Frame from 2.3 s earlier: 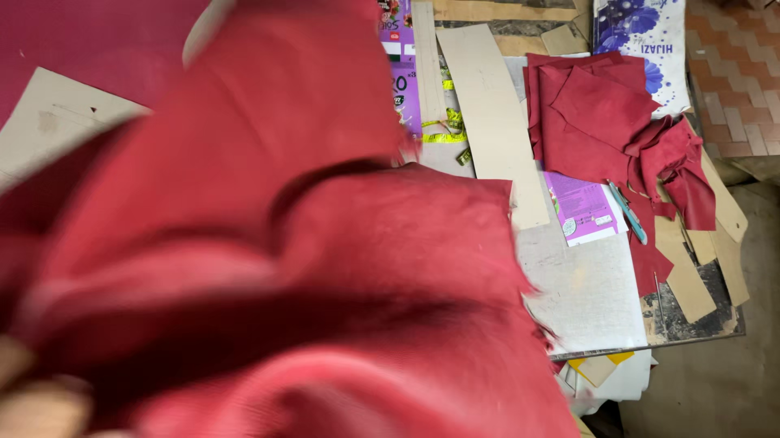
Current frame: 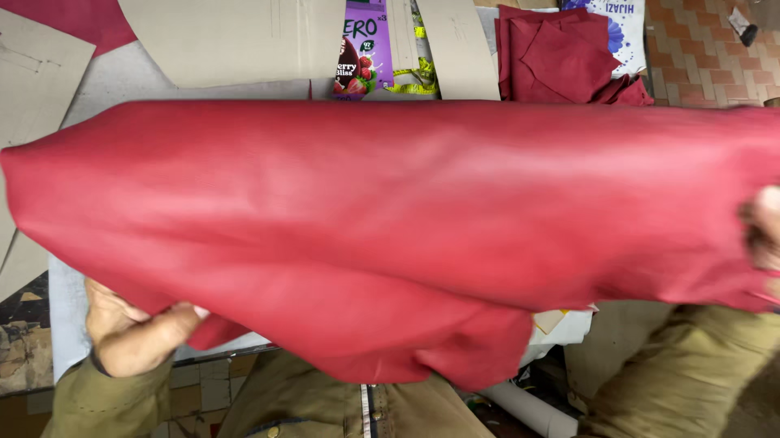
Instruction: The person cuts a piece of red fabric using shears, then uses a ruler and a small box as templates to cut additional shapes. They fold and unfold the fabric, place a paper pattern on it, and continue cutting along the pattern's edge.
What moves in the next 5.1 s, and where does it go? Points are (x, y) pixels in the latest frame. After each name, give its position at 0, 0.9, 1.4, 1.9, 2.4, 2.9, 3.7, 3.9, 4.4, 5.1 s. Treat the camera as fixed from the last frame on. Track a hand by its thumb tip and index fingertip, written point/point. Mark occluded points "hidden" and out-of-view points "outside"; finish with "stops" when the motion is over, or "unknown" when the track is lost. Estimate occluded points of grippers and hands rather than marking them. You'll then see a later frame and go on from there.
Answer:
red leather hide with a cut notch: (378, 219) (309, 252) (262, 181) (277, 227) (264, 243) (291, 231) (297, 256) (307, 366) (316, 341) (292, 235)
left hand: (199, 308)/(183, 280) (200, 211)/(214, 146) (185, 221)/(178, 166) (110, 358)/(46, 326) (198, 357)/(177, 341) (94, 382)/(141, 333) (120, 396)/(139, 342) (245, 373)/(246, 308) (136, 401)/(133, 360) (159, 213)/(63, 187)

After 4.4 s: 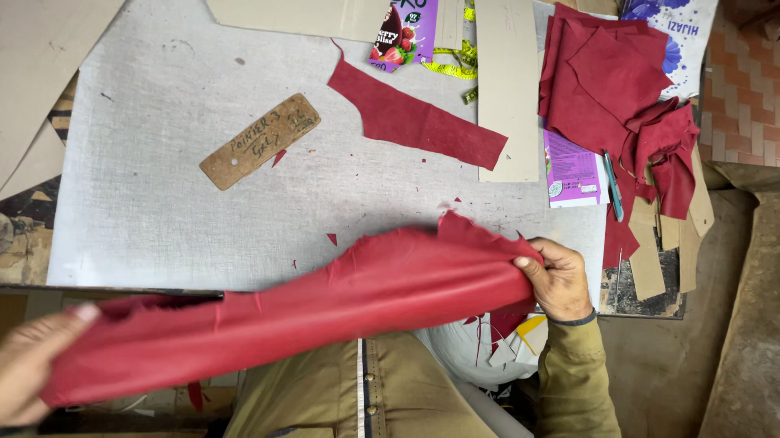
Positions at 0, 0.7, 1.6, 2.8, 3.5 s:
red leather hide with a cut notch: (317, 310) (313, 196) (334, 204) (367, 211) (345, 220)
small brown template with handwriting: (260, 141) hidden hidden (285, 64) (539, 49)
tapered red leather strip: (414, 119) (414, 119) (414, 119) outside outside
left hand: (120, 331)/(127, 290) (182, 144)/(90, 94) (217, 191)/(227, 184) (255, 99)/(264, 86) (265, 263)/(255, 229)
right hand: (514, 253)/(512, 247) (506, 223)/(540, 217) (323, 212)/(354, 158) outside (490, 153)/(516, 142)

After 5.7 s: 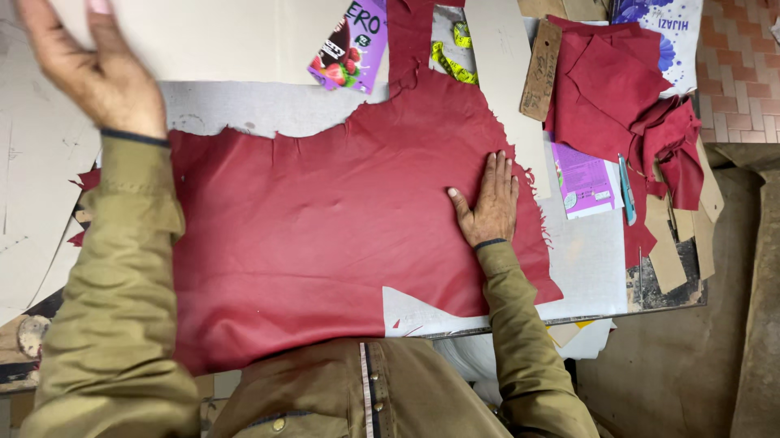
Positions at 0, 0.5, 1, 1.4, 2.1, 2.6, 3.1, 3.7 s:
red leather hide with a cut notch: (335, 219) (335, 219) (335, 219) (335, 219) (335, 219) (285, 261) (247, 246) (184, 289)
cream sleeve pattern with a curved end: hidden hidden (384, 164) (377, 205) (367, 185) (458, 81) (516, 51) (516, 51)
right hand: (449, 189)/(495, 154) (490, 205)/(660, 195) (557, 145)/(556, 148) (499, 162)/(500, 152) (488, 144)/(495, 125) (582, 129)/(585, 118) (417, 260)/(421, 244) (317, 302)/(289, 261)

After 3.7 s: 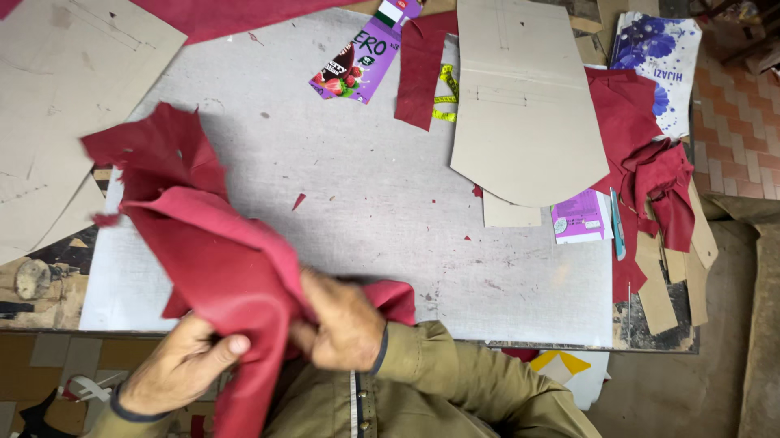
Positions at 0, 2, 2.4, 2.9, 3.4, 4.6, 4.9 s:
red leather hide with a cut notch: (225, 262) (584, 120) stops
large red leather hide: (238, 15) outside (382, 155) (392, 195) (352, 216) (307, 252) (299, 233)
left hand: (241, 340)/(255, 316) (99, 54)/(51, 23) (174, 57)/(156, 28) (288, 141)/(294, 144) (135, 220)/(123, 192) (121, 237)/(107, 241) (160, 277)/(119, 250)
right hand: (318, 300)/(300, 261) outside (525, 289)/(540, 301) (490, 261)/(493, 253) (513, 319)/(531, 313) (543, 437)/outside (431, 233)/(462, 200)

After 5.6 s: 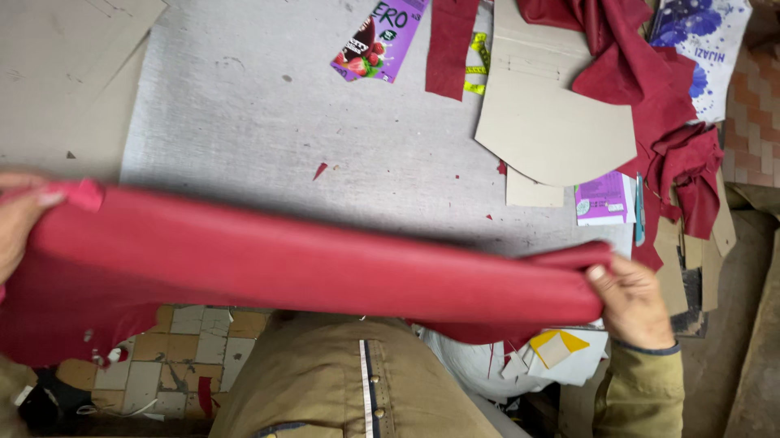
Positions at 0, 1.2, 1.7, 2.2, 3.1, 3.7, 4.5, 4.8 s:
large red leather hide: (311, 268) (342, 203) (337, 215) (364, 224) stops
cream sleeve pattern with a curved end: (548, 97) (548, 97) (548, 97) (548, 97) (577, 86) (365, 167) (372, 237) (369, 233)
left hand: (79, 176)/(106, 177) (149, 135)/(142, 152) unknown
right hand: (580, 268)/(566, 258) (541, 260)/(570, 255) (538, 265)/(554, 261) (341, 293)/(354, 228) (661, 117)/(652, 113) (439, 305)/(453, 254) (475, 270)/(492, 247) (474, 272)/(493, 249)

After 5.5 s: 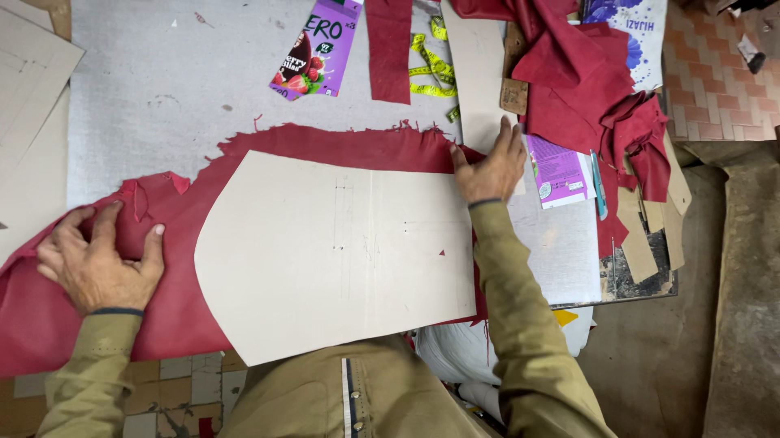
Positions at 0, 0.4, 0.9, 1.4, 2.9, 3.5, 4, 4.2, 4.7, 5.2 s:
large red leather hide: (177, 262) (177, 262) (164, 260) (161, 244) (315, 322) (320, 318) (110, 241) (110, 241) (110, 241) (101, 231)
cream sleeve pattern with a curved end: (339, 253) (339, 253) (339, 253) (339, 253) (315, 212) (317, 219) (348, 217) (348, 209) (336, 203) (336, 203)
small brown template with handwriting: (514, 85) (521, 69) (521, 78) stops
long cream cardboard strip: (479, 79) (494, 82) (511, 112) stops
purple printed carton piece: (558, 173) (589, 164) stops
left hand: (160, 228)/(117, 210) (165, 215)/(118, 189) (136, 179)/(100, 191) (136, 135)/(99, 143) (233, 206)/(210, 180) (230, 210)/(207, 188) (241, 214)/(225, 177) (242, 215)/(228, 176) (258, 200)/(243, 172) (245, 111)/(234, 83)
right hand: (455, 151)/(507, 117) (484, 133)/(508, 94) (399, 128)/(415, 118) (388, 99)/(407, 87) (481, 184)/(500, 184) (484, 183)/(494, 183) (448, 246)/(455, 228) (451, 244)/(457, 230) (403, 191)/(408, 173) (286, 95)/(288, 64)

